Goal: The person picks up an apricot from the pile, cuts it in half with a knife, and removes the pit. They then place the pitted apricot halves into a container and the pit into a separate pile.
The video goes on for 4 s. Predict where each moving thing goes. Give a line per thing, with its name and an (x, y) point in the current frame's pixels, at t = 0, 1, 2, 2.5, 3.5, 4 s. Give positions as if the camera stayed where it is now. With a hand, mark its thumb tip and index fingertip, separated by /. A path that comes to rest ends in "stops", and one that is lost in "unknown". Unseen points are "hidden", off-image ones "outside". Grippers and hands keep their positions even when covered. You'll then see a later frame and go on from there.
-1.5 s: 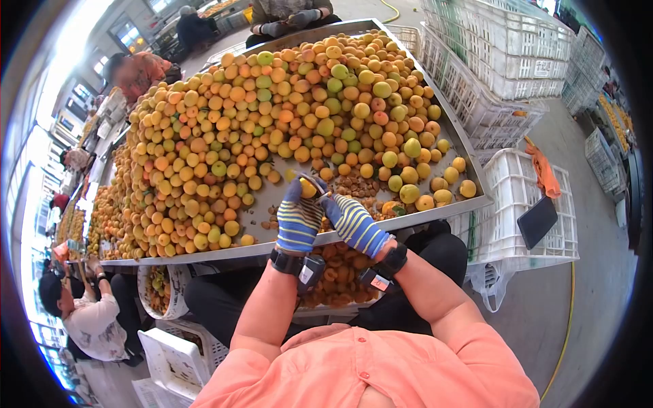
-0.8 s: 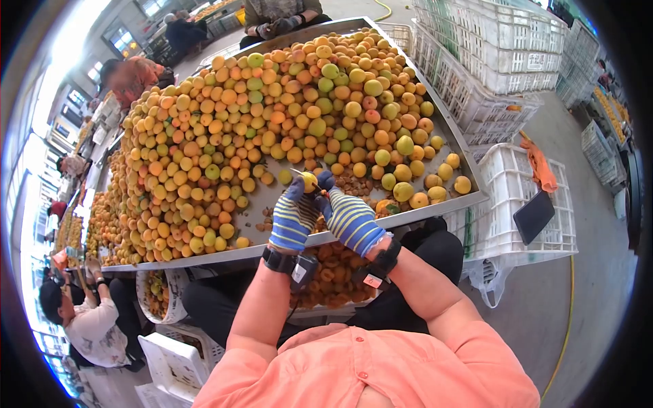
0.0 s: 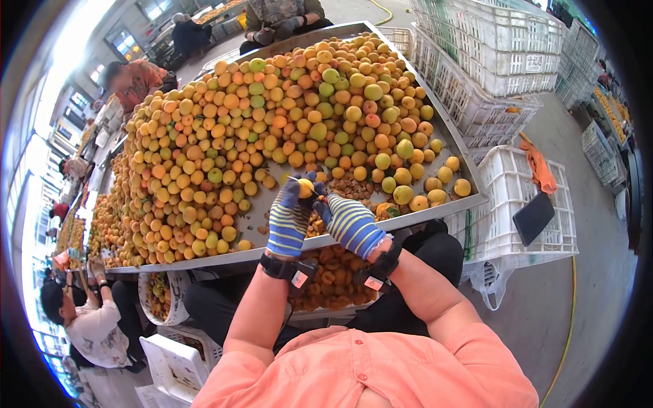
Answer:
curved knife with red handle: (309, 188) (317, 187) (370, 149) (389, 148) (320, 182) (330, 172)
yellow-orange apricot: (304, 189) (293, 199) (326, 217) (349, 218) (322, 230) hidden
left hand: (295, 184)/(305, 175) (283, 196)/(297, 193) (304, 195)/(330, 207) (329, 190)/(355, 207) (307, 206)/(319, 217) (311, 257)/(323, 256)
right hand: (319, 207)/(329, 203) (313, 206)/(326, 199) (355, 155)/(353, 177) (373, 149)/(363, 169) (316, 194)/(327, 184) (329, 182)/(339, 174)

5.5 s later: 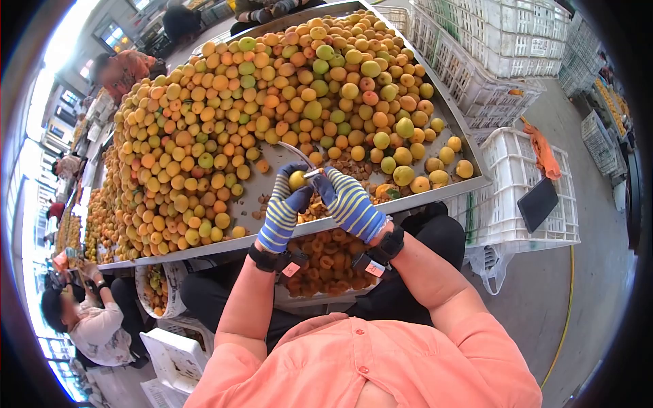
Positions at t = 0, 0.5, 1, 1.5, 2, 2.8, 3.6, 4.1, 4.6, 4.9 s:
curved knife with red handle: (311, 169) (309, 171) (305, 177) stops
yellow-green apricot: (298, 181) (295, 180) (280, 173) (286, 176) (292, 169) (289, 171) stops
left hand: (306, 189)/(303, 168) (300, 181)/(299, 172) (279, 178)/(283, 159) (278, 176)/(279, 159) (282, 165)/(302, 160) (294, 168)/(305, 162) (279, 168)/(293, 159) (295, 168)/(299, 165) (295, 173)/(281, 149) (299, 177)/(267, 139)
right hand: (316, 181)/(320, 180) (313, 176)/(310, 189) (309, 190)/(311, 187) (308, 195)/(318, 196) (313, 190)/(322, 185) (313, 192)/(323, 189) (309, 193)/(318, 192) (309, 197)/(316, 194) (305, 192)/(314, 200) (309, 192)/(317, 194)

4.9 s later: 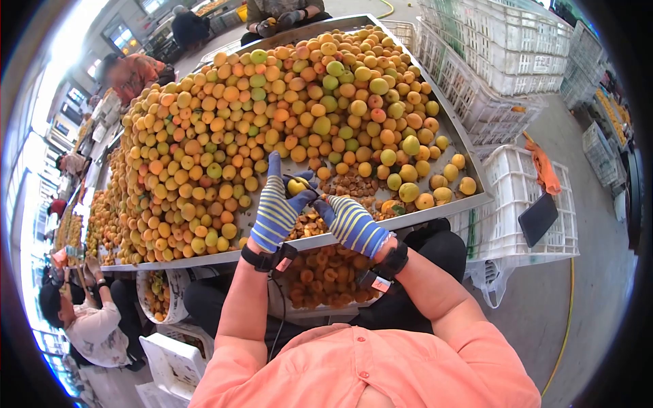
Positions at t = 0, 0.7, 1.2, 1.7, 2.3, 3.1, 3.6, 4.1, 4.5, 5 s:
curved knife with red handle: (313, 192) (318, 191) (339, 171) (338, 173) (321, 193) (337, 174) (393, 144) (402, 149) (415, 151) (404, 145)
yellow-green apricot: (297, 187) (302, 186) (317, 191) hidden hidden (321, 184) (338, 208) (349, 212) (358, 215) (356, 214)
left hand: (309, 192)/(279, 154) (311, 189)/(302, 179) (324, 196)/(312, 182) (323, 192)/(324, 181) (341, 184)/(349, 178) (312, 182)/(322, 174) (320, 185)/(343, 196) (336, 188)/(359, 195) (345, 187)/(367, 195) (347, 185)/(362, 198)
right hand: (319, 207)/(326, 209) (327, 206)/(332, 208) (339, 181)/(337, 187) (340, 186)/(334, 191) (333, 205)/(334, 197) (330, 188)/(342, 187) (374, 144)/(372, 162) (382, 146)/(371, 163) (396, 149)/(383, 164) (387, 144)/(386, 171)

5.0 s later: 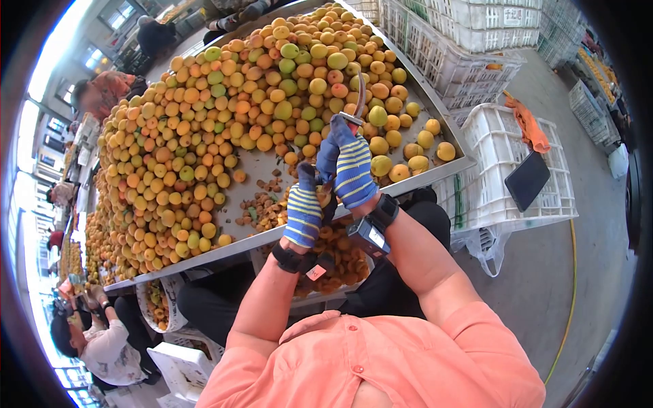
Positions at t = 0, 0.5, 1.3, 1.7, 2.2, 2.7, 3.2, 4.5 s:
curved knife with red handle: (356, 115) (348, 126) (293, 164) (302, 136) (299, 144) (285, 188) (302, 151) (292, 157)
yellow-green apricot: (322, 196) (306, 192) (287, 173) (290, 164) (287, 165) (274, 214) hidden hidden
golden orange apricot: (264, 143) (264, 143) (264, 143) (264, 143) (264, 143) (264, 143) (264, 143) (261, 170)
left hand: (307, 167)/(328, 178) (276, 167)/(310, 171) (266, 162)/(293, 168) (273, 172)/(288, 171) (259, 162)/(262, 155) (265, 201)/(284, 194) (281, 254)/(298, 251) (247, 163)/(262, 158)
right hand: (337, 118)/(341, 147) (334, 123)/(337, 148) (280, 186)/(283, 159) (297, 153)/(287, 162) (287, 163)/(289, 158) (277, 203)/(278, 182) (298, 162)/(309, 159) (297, 170)/(295, 168)

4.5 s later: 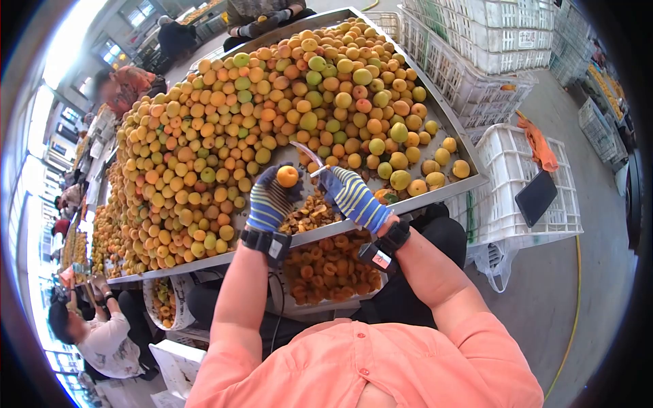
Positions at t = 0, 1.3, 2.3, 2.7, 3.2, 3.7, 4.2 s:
curved knife with red handle: (319, 166) (311, 179) (309, 178) (308, 182) (309, 187) (303, 185) (301, 191)
golden orange apricot: (288, 176) (288, 182) (306, 181) (302, 181) (297, 182) (296, 184) (294, 187)
left hand: (275, 169)/(289, 166) (271, 177)/(290, 172) (290, 178)/(310, 172) (282, 182)/(311, 180) (294, 177)/(297, 169) (293, 179)/(303, 176) (295, 187)/(300, 181)
right hand: (324, 179)/(321, 177) (317, 186)/(312, 203) (319, 197)/(328, 194) (317, 198)/(326, 192) (313, 200)/(322, 201) (312, 200)/(322, 198) (308, 209)/(306, 224)

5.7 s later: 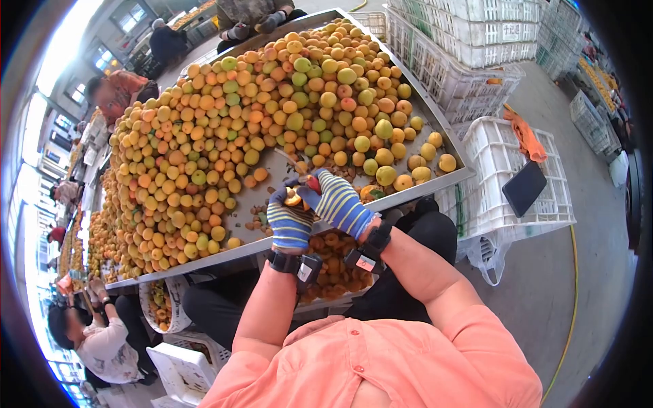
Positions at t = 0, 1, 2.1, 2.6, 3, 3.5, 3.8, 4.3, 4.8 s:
curved knife with red handle: (304, 174) (367, 134) (305, 172) (312, 162) (311, 159) (294, 160) (261, 186) (231, 196) (220, 196)
golden orange apricot: (295, 198) (331, 210) (300, 238) hidden hidden hidden hidden hidden hidden
small reddish-orange apricot: (250, 181) (250, 181) (250, 181) (250, 181) (250, 179) (249, 177) (238, 202) (216, 212) (210, 208)
left hand: (284, 189)/(296, 179) (310, 179)/(331, 184) (288, 209)/(306, 219) (286, 255)/(298, 251) (259, 173)/(252, 164) (240, 182)/(250, 167) (230, 206)/(242, 189) (209, 207)/(226, 203) (204, 201)/(217, 199)
right hand: (303, 190)/(315, 185) (348, 133)/(353, 158) (300, 184)/(311, 173) (311, 172)/(320, 162) (311, 168)/(319, 156) (301, 173)/(302, 174) (264, 200)/(271, 199) (234, 208)/(238, 208) (220, 206)/(227, 206)

